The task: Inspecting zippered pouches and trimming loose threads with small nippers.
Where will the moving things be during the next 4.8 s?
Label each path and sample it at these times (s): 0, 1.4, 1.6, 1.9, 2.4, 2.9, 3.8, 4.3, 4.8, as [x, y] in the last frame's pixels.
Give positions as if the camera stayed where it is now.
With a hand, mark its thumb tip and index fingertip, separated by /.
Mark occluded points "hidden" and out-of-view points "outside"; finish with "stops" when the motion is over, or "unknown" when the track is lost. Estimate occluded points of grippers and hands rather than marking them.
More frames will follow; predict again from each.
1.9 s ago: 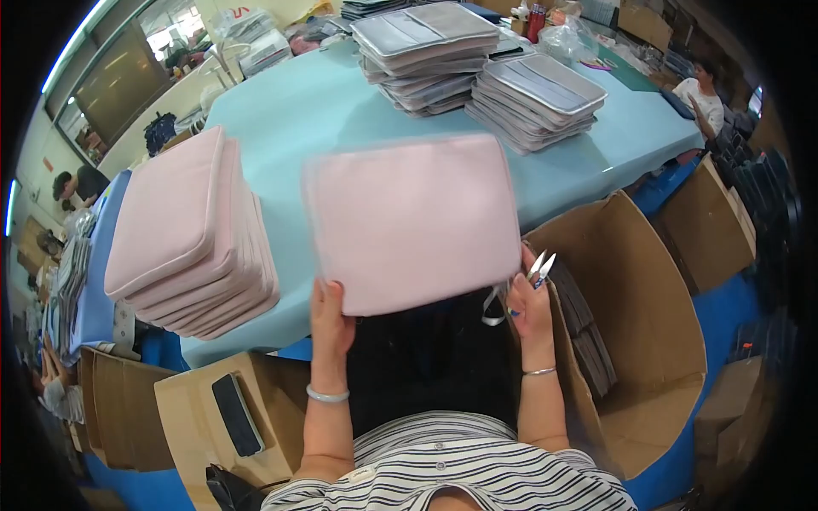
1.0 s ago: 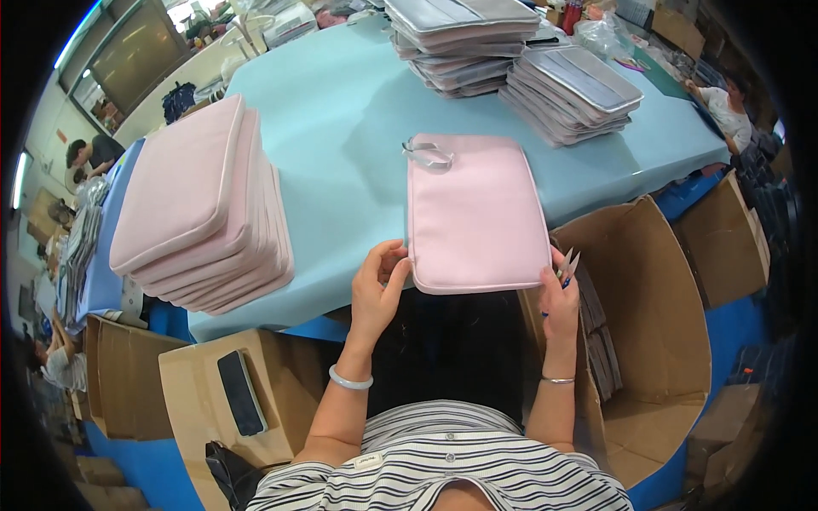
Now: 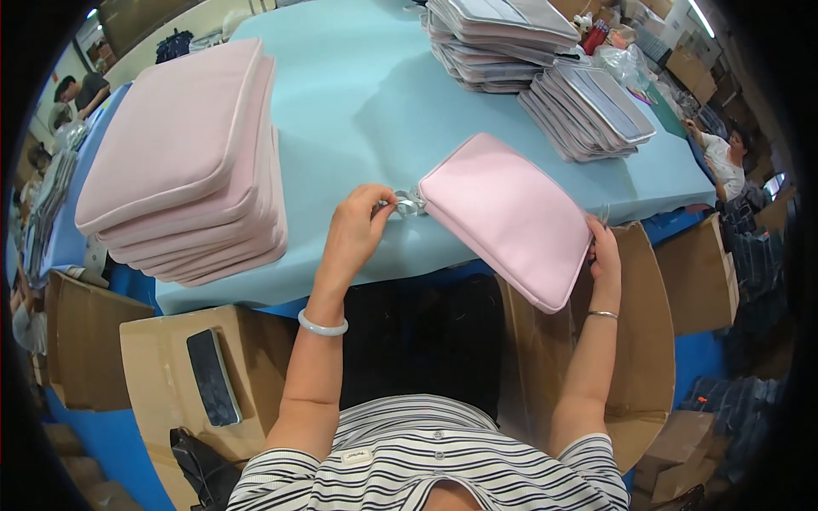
pink zippered pouch: [507, 220] [478, 201] [478, 195] [474, 192] [469, 187] stops
small thread nippers: [598, 227] [585, 239] [560, 261] [524, 293] [520, 290] [520, 289] [515, 293] [524, 298] [529, 298]
left hand: [391, 204]/[390, 197] [472, 261]/[476, 262] [484, 263]/[486, 259] [488, 263]/[489, 260] [487, 263]/[489, 255] [485, 260]/[486, 253] [482, 250]/[485, 247] [488, 249]/[490, 244] [499, 256]/[500, 249]
right hand: [589, 216]/[583, 218] [581, 232]/[583, 220] [555, 284]/[555, 259] [526, 297]/[528, 296] [519, 295]/[523, 296] [518, 295]/[520, 295] [507, 288]/[510, 287] [515, 303]/[525, 289] [520, 300]/[532, 293]

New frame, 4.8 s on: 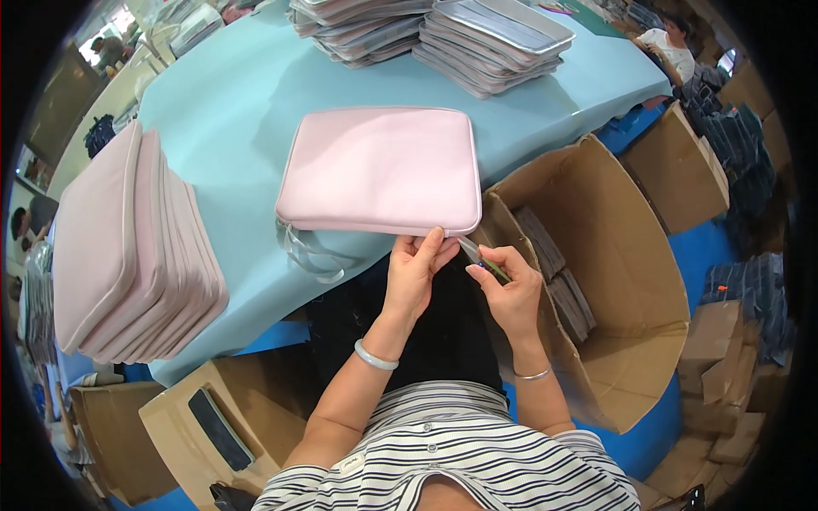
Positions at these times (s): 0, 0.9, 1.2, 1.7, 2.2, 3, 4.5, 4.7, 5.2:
small thread nippers: [483, 261] [475, 254] [472, 255] [471, 257] [475, 258] [472, 256] [482, 241] [483, 239] [491, 241]
left hand: [436, 227]/[437, 218] [433, 228]/[435, 219] [432, 229]/[433, 219] [431, 229]/[432, 219] [432, 228]/[432, 218] [433, 229]/[433, 219] [430, 261]/[422, 239] [425, 260]/[418, 239] [403, 236]/[395, 221]
right hand: [473, 266]/[485, 254] [469, 259]/[478, 246] [465, 259]/[475, 247] [461, 260]/[472, 250] [466, 262]/[481, 254] [464, 260]/[477, 255] [469, 243]/[469, 230] [466, 241]/[468, 227] [476, 249]/[477, 233]

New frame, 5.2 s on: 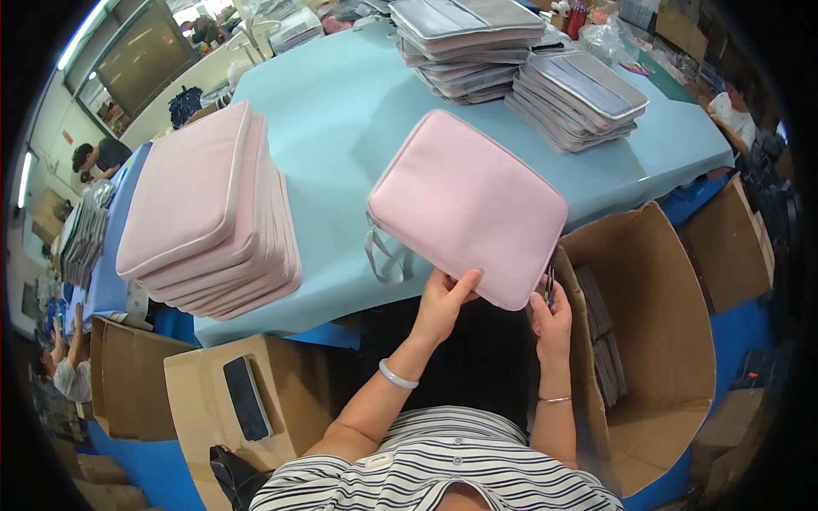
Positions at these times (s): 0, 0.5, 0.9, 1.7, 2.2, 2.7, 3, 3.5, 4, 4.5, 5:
pink zippered pouch: [468, 208] [444, 195] [441, 202] [444, 207] [448, 213] [452, 222] [448, 222] [447, 224] [449, 219] [474, 186] [153, 120]
small thread nippers: [550, 287] [581, 288] [538, 271] [522, 265] [538, 273] [547, 281] [542, 282] [543, 279] [542, 285] [565, 281] [561, 267]
left hand: [475, 265]/[469, 252] [380, 221]/[398, 200] [382, 236]/[394, 215] [390, 246]/[406, 225] [377, 259]/[361, 236] [360, 242]/[355, 226] [350, 244]/[345, 228] [341, 239]/[340, 227] [349, 244]/[344, 225] [362, 220]/[369, 196] [87, 230]/[76, 207]
right hand: [534, 292]/[539, 278] [565, 290]/[567, 275] [524, 268]/[521, 259] [503, 270]/[506, 259] [512, 279]/[517, 262] [522, 294]/[527, 276] [517, 295]/[521, 275] [531, 281]/[520, 264] [520, 295]/[521, 272] [545, 289]/[547, 264] [545, 273]/[538, 249]

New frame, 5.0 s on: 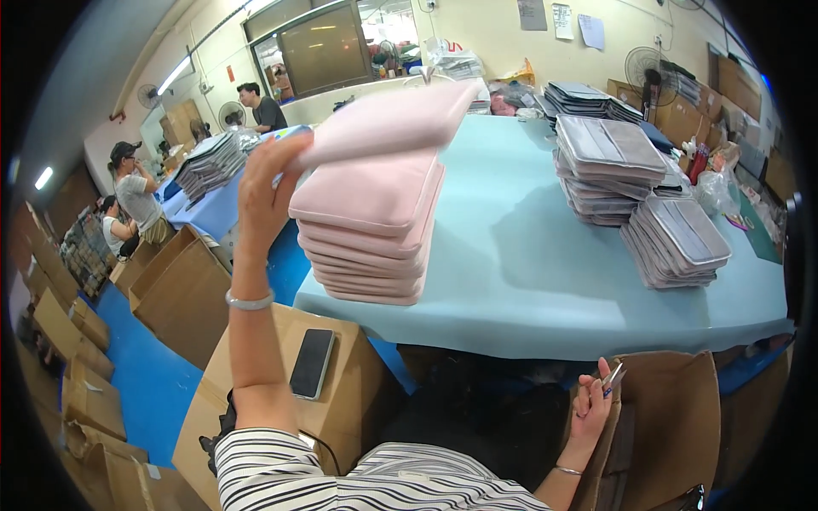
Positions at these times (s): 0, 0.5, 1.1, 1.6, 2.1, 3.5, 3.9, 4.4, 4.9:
pink zippered pouch: [383, 125] [360, 171] stops
small thread nippers: [612, 379] [610, 377] [708, 298] [710, 272] [640, 355] [560, 349] [528, 341] [522, 341] [519, 339]
inside-out pouch with grey lining: [685, 230] [685, 230] [685, 230] [689, 232] [626, 286] [547, 297] stops
left hand: [298, 160]/[305, 139] [298, 219]/[310, 199] [531, 302]/[542, 286] [533, 319]/[540, 313] [541, 333]/[544, 297] [496, 330]/[504, 317] [493, 336]/[499, 330] stops
right hand: [598, 379]/[601, 359] [594, 376]/[597, 357] [699, 285]/[696, 282] [700, 260]/[697, 267] [623, 340]/[627, 350] [551, 352]/[561, 343] [528, 349]/[538, 337] [521, 347]/[531, 340] [518, 346]/[529, 343]

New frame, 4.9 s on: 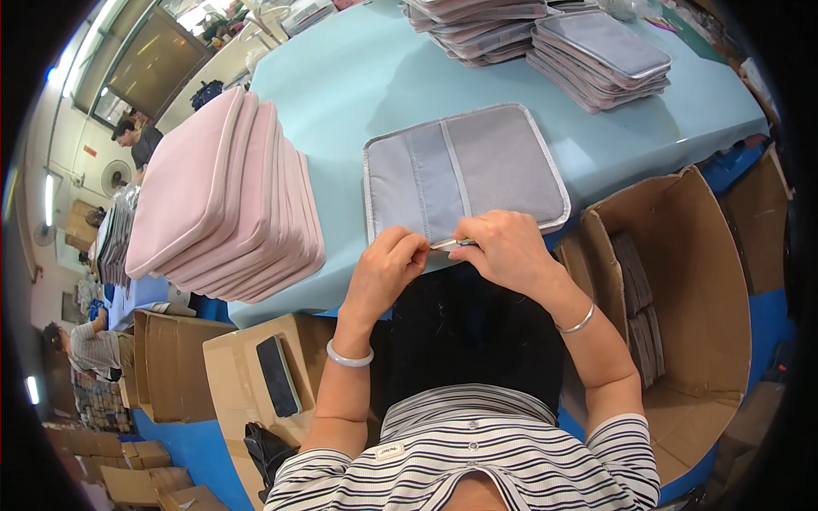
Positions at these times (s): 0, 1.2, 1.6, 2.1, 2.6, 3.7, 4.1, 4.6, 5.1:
small thread nippers: [456, 243] [561, 189] [571, 166] [509, 186] [551, 151] [578, 181] [541, 201] [554, 198] [543, 132]
inside-out pouch with grey lining: [464, 175] [451, 179] [436, 163] [433, 165] [460, 198] [467, 163] [501, 110] [541, 103] [447, 99]
left hand: [419, 255]/[420, 246] [480, 251]/[502, 213] [416, 227]/[432, 190] [413, 227]/[428, 191] [428, 251]/[460, 228] [423, 158]/[422, 122] [523, 219]/[485, 167] [496, 180]/[491, 154] [465, 127]/[399, 79]
right hand: [458, 252]/[471, 241] [547, 192]/[546, 194] [554, 166]/[545, 169] [496, 197]/[499, 194] [550, 156]/[558, 148] [561, 200]/[553, 179] [514, 206]/[513, 194] [523, 188]/[521, 199] [524, 127]/[539, 139]

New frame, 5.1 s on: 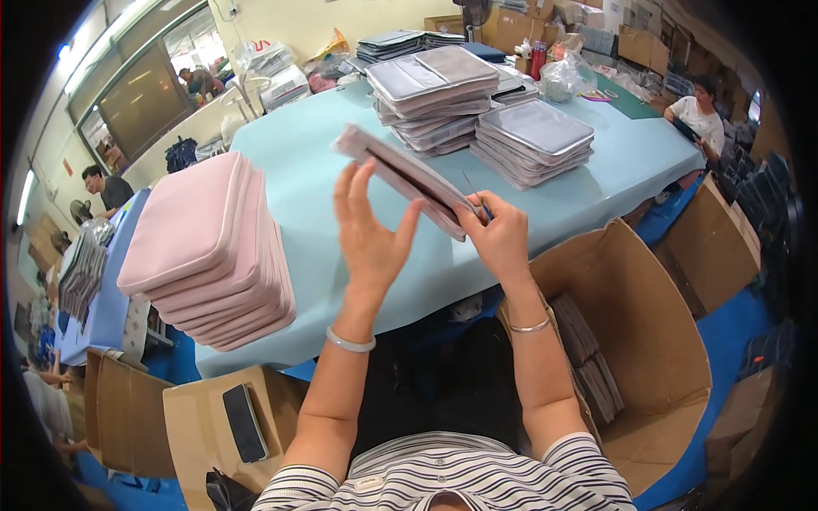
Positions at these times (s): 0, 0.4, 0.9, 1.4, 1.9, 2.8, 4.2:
small thread nippers: [478, 206] [449, 244] [488, 236] [472, 250] [480, 211] [564, 143] [563, 210]
inside-out pouch with grey lining: [406, 181] [426, 207] [427, 201] [424, 185] [409, 174] [451, 151] [364, 185]
left hand: [420, 203]/[375, 164] [385, 248]/[381, 216] [390, 247]/[386, 233] [415, 216]/[400, 225] [435, 226]/[421, 224] [408, 207]/[369, 184] [331, 198]/[334, 190]
right hand: [464, 202]/[475, 211] [446, 244]/[441, 226] [452, 234]/[469, 208] [456, 237]/[470, 240] [453, 208]/[467, 215] [537, 138]/[535, 147] [546, 200]/[539, 197]

